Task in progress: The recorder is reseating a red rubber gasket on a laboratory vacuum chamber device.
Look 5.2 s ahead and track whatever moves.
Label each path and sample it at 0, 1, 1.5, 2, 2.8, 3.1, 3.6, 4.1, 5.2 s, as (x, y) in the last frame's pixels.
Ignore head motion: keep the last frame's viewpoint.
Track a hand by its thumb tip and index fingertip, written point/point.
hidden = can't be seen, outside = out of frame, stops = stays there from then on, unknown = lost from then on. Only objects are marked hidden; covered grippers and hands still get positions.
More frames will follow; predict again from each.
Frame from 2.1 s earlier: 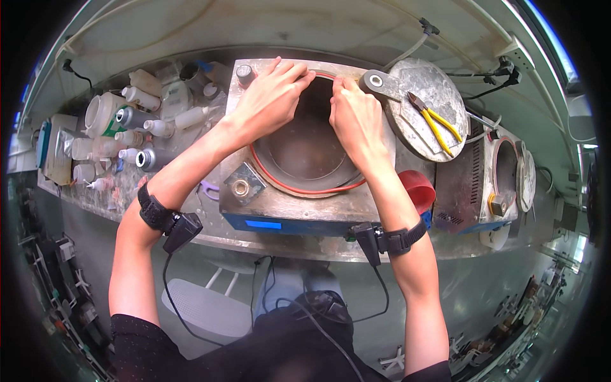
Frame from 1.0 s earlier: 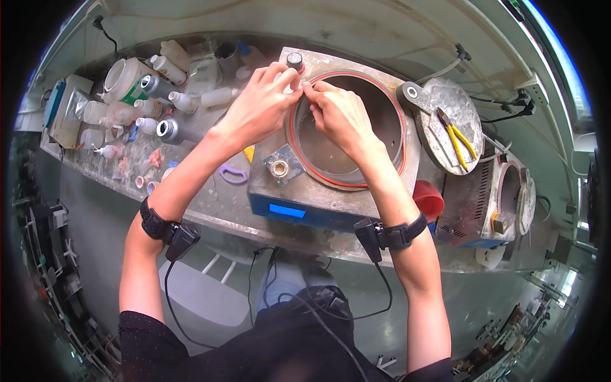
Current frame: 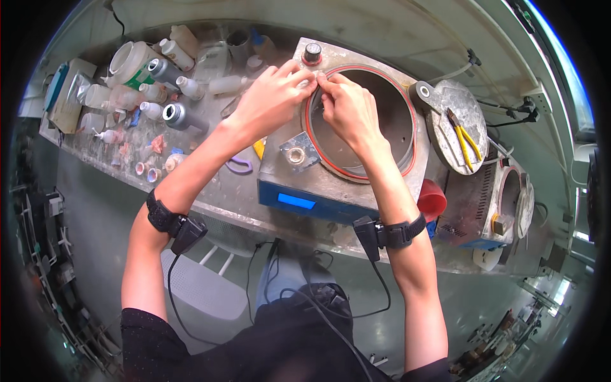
left hand: (287, 98)/(313, 83) (284, 98)/(310, 92) (305, 170)/(337, 147) (348, 214)/(377, 176) (380, 212)/(392, 168) (383, 212)/(396, 166) (387, 208)/(399, 163) (390, 203)/(403, 159) (403, 152)/(413, 133)
right hand: (324, 94)/(318, 79) (315, 122)/(308, 108) (360, 159)/(362, 147) (389, 174)/(402, 158) (396, 165)/(413, 150) (399, 158)/(412, 142) (406, 151)/(413, 139) (411, 154)/(415, 137) (407, 144)/(410, 138)

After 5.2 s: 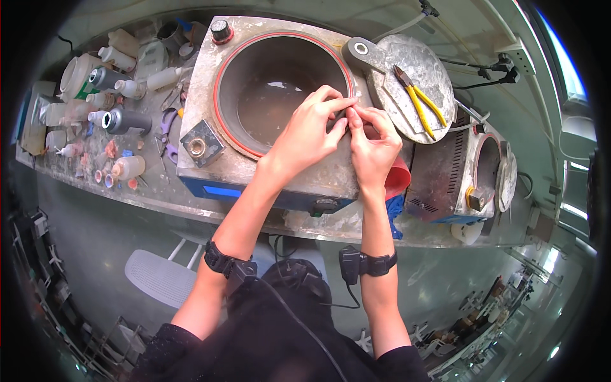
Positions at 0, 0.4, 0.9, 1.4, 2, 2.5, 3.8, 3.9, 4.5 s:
left hand: (343, 122)/(355, 99) (354, 95)/(346, 91) (353, 101)/(338, 97) (352, 100)/(337, 97) (353, 103)/(341, 98) (351, 101)/(337, 95) (358, 105)/(339, 96) (358, 105)/(338, 96) (351, 100)/(339, 94)
right hand: (350, 113)/(353, 105) (351, 108)/(356, 107) (350, 113)/(354, 112) (350, 111)/(353, 113) (351, 114)/(353, 112) (352, 119)/(354, 110) (346, 115)/(348, 116) (346, 116)/(348, 116) (355, 98)/(358, 87)

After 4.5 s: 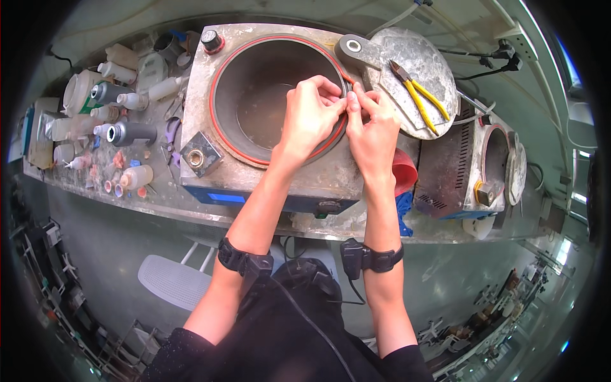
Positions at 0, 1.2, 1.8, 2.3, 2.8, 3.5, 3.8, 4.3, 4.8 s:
left hand: (348, 99)/(336, 94) (351, 74)/(338, 80) (348, 69)/(335, 75) (333, 50)/(325, 60) (301, 34)/(304, 47) (304, 70)/(305, 81) (233, 52)/(232, 38) (252, 46)/(257, 34) (252, 49)/(259, 40)
right hand: (352, 97)/(354, 85) (356, 82)/(356, 73) (344, 119)/(349, 105) (344, 119)/(348, 106) (345, 117)/(349, 106) (327, 87)/(330, 75) (271, 57)/(262, 24) (282, 65)/(265, 33) (284, 62)/(270, 33)

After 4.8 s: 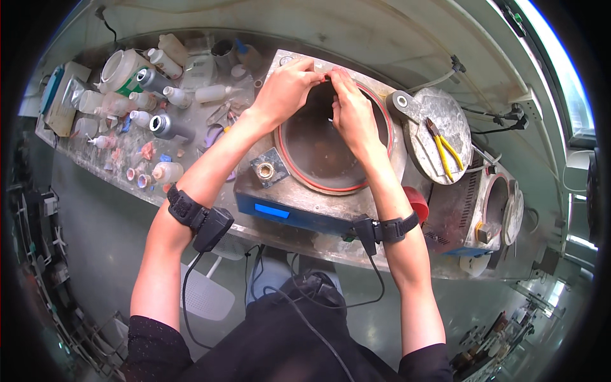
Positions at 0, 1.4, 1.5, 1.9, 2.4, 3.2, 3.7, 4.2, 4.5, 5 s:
right hand: (338, 100)/(332, 71) (333, 80)/(333, 79) (336, 77)/(335, 75) (333, 83)/(330, 81) (332, 81)/(329, 82) (330, 75)/(333, 72) (328, 73)/(333, 70) (321, 76)/(330, 72) (330, 75)/(333, 70) (337, 73)/(338, 68)

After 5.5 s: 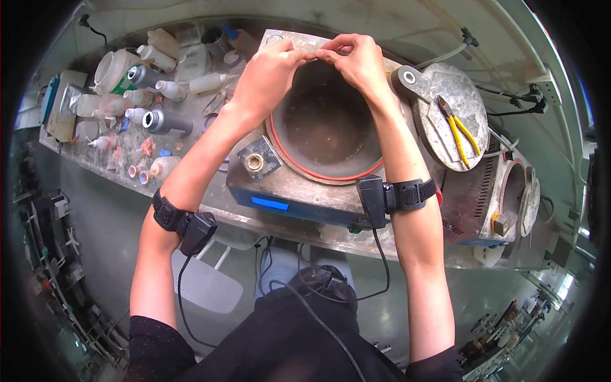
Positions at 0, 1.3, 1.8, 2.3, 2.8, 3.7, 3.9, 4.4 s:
left hand: (300, 63)/(305, 55) (283, 80)/(287, 66) (272, 96)/(272, 88) (274, 87)/(263, 84) (281, 115)/(247, 97) (282, 130)/(240, 105) (281, 130)/(239, 103) (278, 134)/(237, 96)
right hand: (317, 53)/(325, 49) (290, 65)/(319, 36) (274, 82)/(307, 34) (269, 106)/(308, 44) (270, 130)/(308, 55) (292, 178)/(288, 162) (290, 170)/(282, 151) (297, 171)/(285, 153)

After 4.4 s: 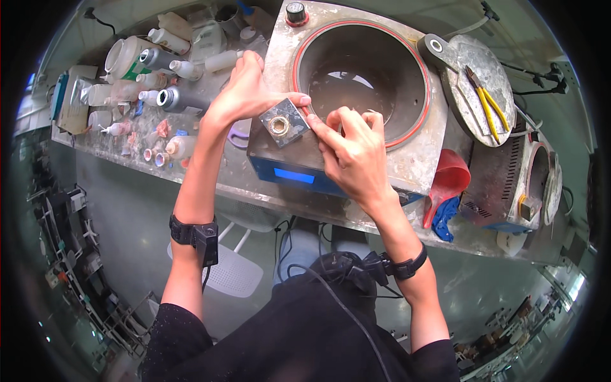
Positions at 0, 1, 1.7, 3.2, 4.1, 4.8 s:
left hand: (301, 104)/(256, 68) (295, 104)/(256, 63) (336, 173)/(332, 128) (365, 171)/(350, 127) (355, 154)/(374, 142) (365, 149)/(375, 140)
right hand: (323, 141)/(311, 121) (338, 151)/(326, 130) (354, 156)/(354, 141) (385, 154)/(389, 142) (390, 150)/(392, 139) (380, 155)/(392, 139)

